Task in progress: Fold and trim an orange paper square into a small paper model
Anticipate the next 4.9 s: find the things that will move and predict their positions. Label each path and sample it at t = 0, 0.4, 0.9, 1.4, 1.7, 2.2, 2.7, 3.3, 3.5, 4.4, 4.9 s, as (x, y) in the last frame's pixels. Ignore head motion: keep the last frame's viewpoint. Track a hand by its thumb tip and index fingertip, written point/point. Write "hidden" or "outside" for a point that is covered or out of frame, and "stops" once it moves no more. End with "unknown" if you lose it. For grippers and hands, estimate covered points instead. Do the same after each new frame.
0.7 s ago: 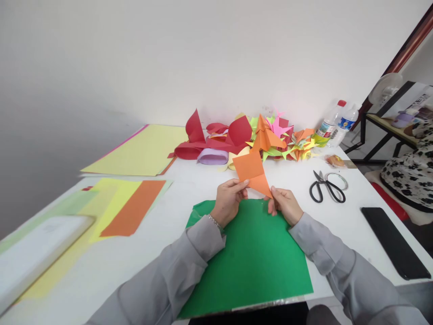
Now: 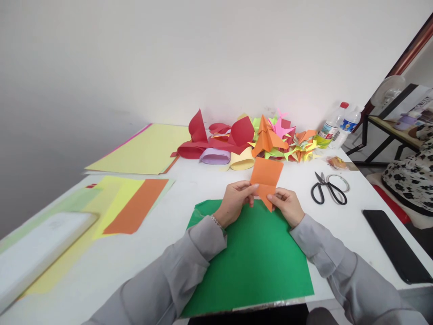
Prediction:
folded orange paper: (266, 181) (274, 185) (275, 206) (275, 227) (276, 224) (276, 226) (274, 226) (274, 224) stops
left hand: (261, 187)/(257, 194) (265, 192)/(262, 197) (266, 197)/(263, 201) (269, 210)/(270, 212) (269, 209)/(269, 206) (270, 208)/(267, 204) (268, 209)/(263, 200) (269, 207)/(263, 200) (269, 207)/(263, 200) (270, 206)/(264, 199) (269, 204)/(263, 196)
right hand: (267, 196)/(266, 198) (263, 202)/(264, 202) (271, 198)/(270, 198) (269, 208)/(268, 202) (268, 205)/(270, 199) (267, 210)/(269, 200) (267, 211)/(274, 198) (268, 205)/(273, 196) stops

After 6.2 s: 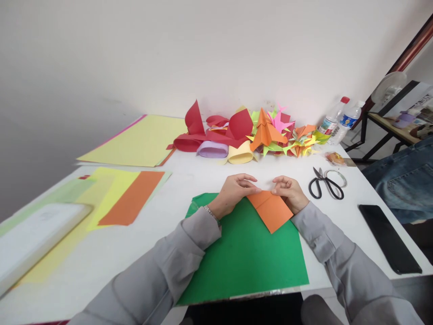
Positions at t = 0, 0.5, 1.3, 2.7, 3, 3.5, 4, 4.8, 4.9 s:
folded orange paper: (271, 209) (271, 207) (270, 203) (259, 197) (262, 205) (261, 206) (265, 203) (263, 208) (261, 205)
left hand: (262, 190)/(257, 183) (261, 189)/(253, 180) (255, 180)/(249, 176) (254, 181)/(248, 175) (260, 186)/(255, 178) (262, 188)/(257, 177) (251, 175)/(246, 169) (263, 188)/(257, 181) (260, 185)/(254, 179)
right hand: (271, 192)/(273, 183) (272, 190)/(275, 181) (274, 187)/(277, 180) (271, 189)/(274, 183) (265, 192)/(266, 191) (264, 194)/(267, 194) (268, 190)/(272, 191) (265, 192)/(268, 194) (266, 191)/(269, 194)

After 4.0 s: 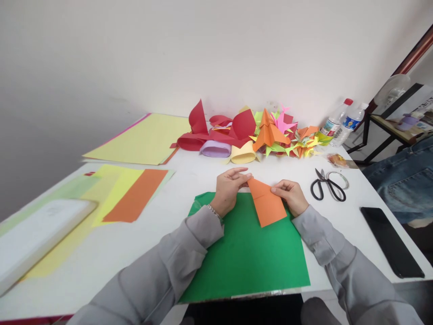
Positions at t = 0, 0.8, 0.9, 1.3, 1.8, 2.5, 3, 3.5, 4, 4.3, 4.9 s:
folded orange paper: (267, 203) (265, 208) (263, 205) (257, 187) (272, 173) (267, 180) (268, 177) (265, 181) (266, 183) stops
left hand: (253, 175)/(248, 169) (265, 188)/(260, 181) (263, 185)/(257, 179) (250, 173)/(244, 170) (253, 172)/(254, 177) (261, 182)/(263, 179) (266, 188)/(268, 183) (272, 197)/(272, 192) (272, 197)/(271, 194) (273, 197)/(271, 194) (273, 202)/(271, 195)
right hand: (270, 190)/(274, 191) (268, 192)/(270, 195) (269, 191)/(271, 194) (270, 190)/(271, 190) (284, 183)/(280, 182) (272, 193)/(267, 186) (276, 183)/(275, 185) stops

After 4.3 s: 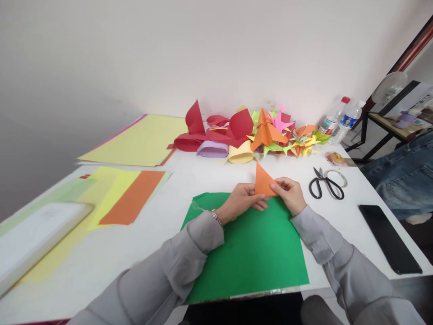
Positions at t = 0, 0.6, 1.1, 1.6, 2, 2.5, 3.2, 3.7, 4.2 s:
right hand: (270, 185)/(271, 185) (272, 184)/(273, 184) (273, 183)/(274, 183) (272, 183)/(274, 184) (272, 183)/(274, 184) (273, 182)/(275, 184) (269, 188)/(271, 189) (268, 189)/(270, 191) (265, 192)/(271, 193)

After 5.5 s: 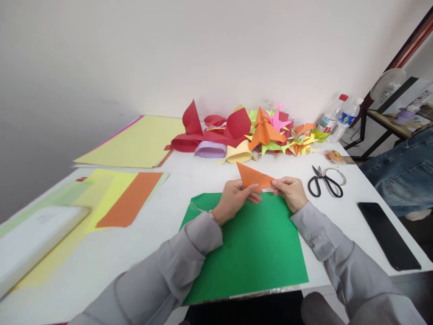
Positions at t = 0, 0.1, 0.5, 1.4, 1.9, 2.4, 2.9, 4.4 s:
left hand: (261, 185)/(260, 188) (261, 185)/(260, 188) (261, 185)/(259, 189) (264, 187)/(263, 190) (265, 190)/(265, 193) (266, 194)/(266, 191) (268, 194)/(266, 190) (266, 191)/(261, 190)
right hand: (271, 182)/(273, 185) (271, 181)/(274, 185) (277, 175)/(276, 184) (267, 187)/(267, 189) (263, 192)/(263, 190) (263, 193)/(266, 192) (262, 194)/(266, 193) (280, 172)/(276, 186)

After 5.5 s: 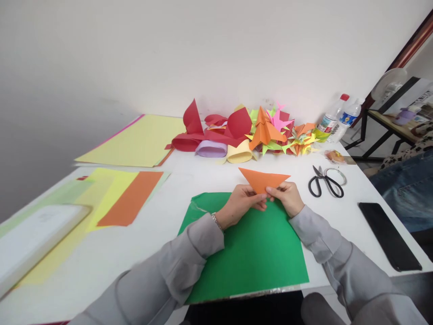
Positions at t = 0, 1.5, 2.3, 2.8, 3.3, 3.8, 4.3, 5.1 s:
right hand: (265, 190)/(268, 194) (277, 177)/(277, 186) (264, 190)/(269, 196) (262, 194)/(267, 197) (266, 189)/(270, 197) (267, 187)/(271, 196) (267, 186)/(273, 195) (265, 190)/(273, 196)

